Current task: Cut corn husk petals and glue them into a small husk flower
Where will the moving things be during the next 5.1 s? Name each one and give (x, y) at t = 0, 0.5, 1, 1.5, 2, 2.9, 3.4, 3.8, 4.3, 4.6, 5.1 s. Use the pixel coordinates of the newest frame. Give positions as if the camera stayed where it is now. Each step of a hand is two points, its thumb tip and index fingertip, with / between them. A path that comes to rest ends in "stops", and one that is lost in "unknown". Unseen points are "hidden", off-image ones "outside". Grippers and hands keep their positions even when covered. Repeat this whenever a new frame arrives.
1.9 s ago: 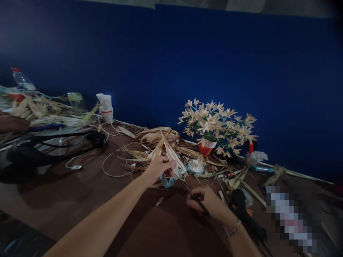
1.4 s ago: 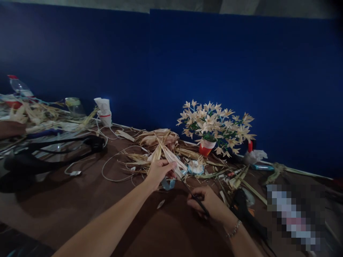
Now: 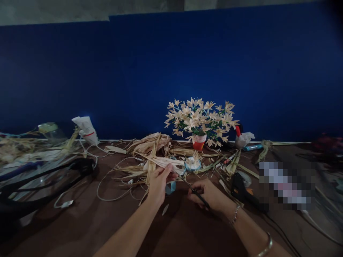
black-handled scissors: (195, 192) (195, 193) (196, 193) (199, 189) (199, 189) (200, 189) (200, 177) (202, 175) (200, 177) (200, 177) (190, 189)
pale corn husk piece: (162, 162) (163, 163) (163, 161) (167, 161) (170, 163) (169, 163) (178, 168) (177, 171) (175, 169) (174, 169) (161, 163)
left hand: (173, 165)/(173, 170) (173, 166)/(173, 169) (173, 164)/(172, 169) (174, 166)/(173, 172) (176, 168)/(174, 176) (175, 167)/(173, 173) (185, 178)/(184, 177) (186, 179)/(187, 179) (187, 176)/(185, 179) (187, 177)/(184, 181) (173, 165)/(169, 169)
right hand: (187, 198)/(190, 198) (187, 196)/(189, 198) (190, 199)/(191, 198) (197, 199)/(197, 199) (197, 200)/(197, 201) (197, 198)/(198, 198) (191, 183)/(193, 176) (192, 179)/(195, 173) (191, 182)/(194, 175) (190, 182)/(193, 175) (183, 194)/(184, 193)

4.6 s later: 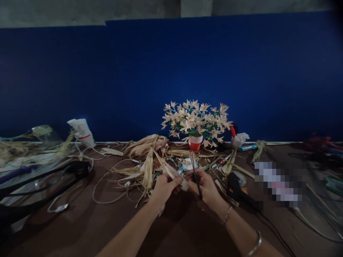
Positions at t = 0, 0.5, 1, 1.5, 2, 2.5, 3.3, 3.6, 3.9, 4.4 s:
black-handled scissors: (196, 177) (186, 190) (186, 189) (187, 187) (187, 188) (188, 190) (192, 196) stops
pale corn husk piece: (170, 170) (158, 164) (159, 166) (160, 166) (161, 165) (162, 166) (163, 170) (165, 169) (165, 168) (162, 165)
left hand: (183, 178)/(181, 182) (170, 166)/(166, 171) (171, 168)/(168, 172) (170, 167)/(169, 173) (170, 166)/(168, 173) (171, 167)/(168, 173) (172, 173)/(170, 181) (173, 175)/(169, 182) (173, 173)/(170, 177) (171, 168)/(169, 174)
right hand: (186, 182)/(189, 176) (179, 195)/(180, 194) (179, 194)/(180, 192) (179, 191)/(182, 193) (179, 193)/(183, 195) (182, 197)/(187, 198) (187, 204)/(190, 205) stops

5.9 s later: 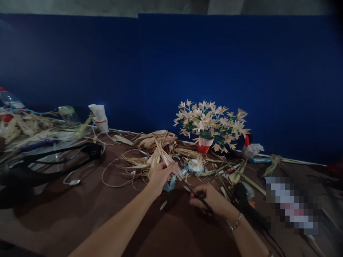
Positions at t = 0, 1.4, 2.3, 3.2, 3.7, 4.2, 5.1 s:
pale corn husk piece: (168, 160) (162, 163) (161, 165) (161, 156) (167, 158) (170, 159) (172, 159)
left hand: (179, 163)/(176, 169) (174, 163)/(173, 171) (174, 164)/(174, 173) (172, 159)/(169, 166) (177, 164)/(171, 172) (180, 167)/(175, 173) (181, 167)/(174, 174)
right hand: (189, 202)/(193, 203) (185, 199)/(186, 198) (182, 198)/(185, 198) (194, 206)/(193, 205) stops

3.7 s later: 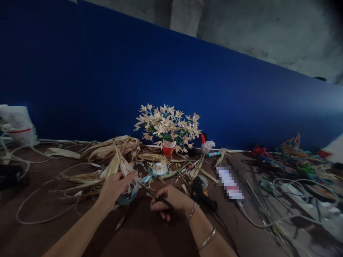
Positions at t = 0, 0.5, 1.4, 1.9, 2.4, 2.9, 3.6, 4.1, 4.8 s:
black-handled scissors: (156, 198) (156, 198) (157, 199) (156, 200) (157, 200) (158, 200) (159, 186) (160, 185) (157, 196)
pale corn husk piece: (125, 167) (129, 167) (130, 167) (133, 173) (134, 174) (135, 174) (137, 176) (136, 179) (129, 171)
left hand: (137, 172)/(130, 182) (140, 174)/(135, 182) (141, 174)/(133, 183) (142, 176)/(138, 181) (142, 177)/(140, 183) (142, 177)/(140, 184) (145, 179)/(145, 182) (146, 179)/(146, 183) (133, 171)/(131, 176)
right hand: (151, 209)/(151, 209) (152, 211)/(151, 211) (152, 210)/(152, 210) (153, 210)/(153, 212) (153, 210)/(154, 212) (154, 210)/(155, 211) (147, 192)/(153, 183) (150, 190)/(155, 184) (147, 203)/(149, 196)

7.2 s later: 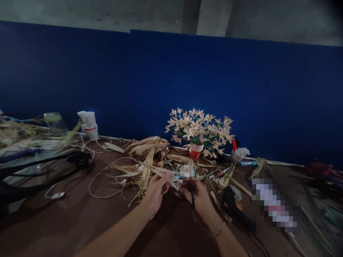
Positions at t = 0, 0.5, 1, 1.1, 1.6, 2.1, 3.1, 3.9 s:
black-handled scissors: (191, 188) (199, 182) (199, 182) (199, 182) (181, 194) (182, 194) (180, 197) (183, 197)
pale corn husk piece: (165, 174) (176, 183) (177, 183) (177, 177) (170, 175) (169, 173) (165, 170) (169, 173)
left hand: (170, 174)/(168, 178) (173, 176)/(173, 183) (178, 181)/(177, 184) (174, 176)/(173, 178) (172, 177)/(171, 179) (172, 175)/(171, 181) (165, 168)/(164, 173) (168, 170)/(166, 175)
right hand: (182, 190)/(186, 182) (188, 184)/(192, 178) (189, 182)/(193, 177) (191, 180)/(193, 177) (172, 198)/(173, 193) (172, 195)/(176, 196) (174, 203)/(174, 204) (175, 202)/(177, 204)

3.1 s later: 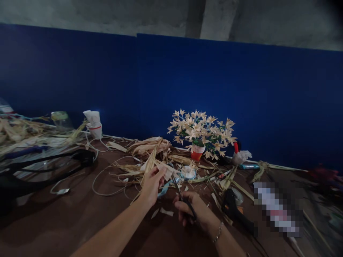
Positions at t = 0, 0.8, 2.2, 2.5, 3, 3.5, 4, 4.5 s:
right hand: (175, 202)/(175, 204) (176, 202)/(178, 204) (178, 210)/(180, 209) (178, 209)/(180, 208) (177, 211)/(179, 209) (177, 208)/(180, 209) (177, 207)/(180, 207) (175, 205)/(178, 206)

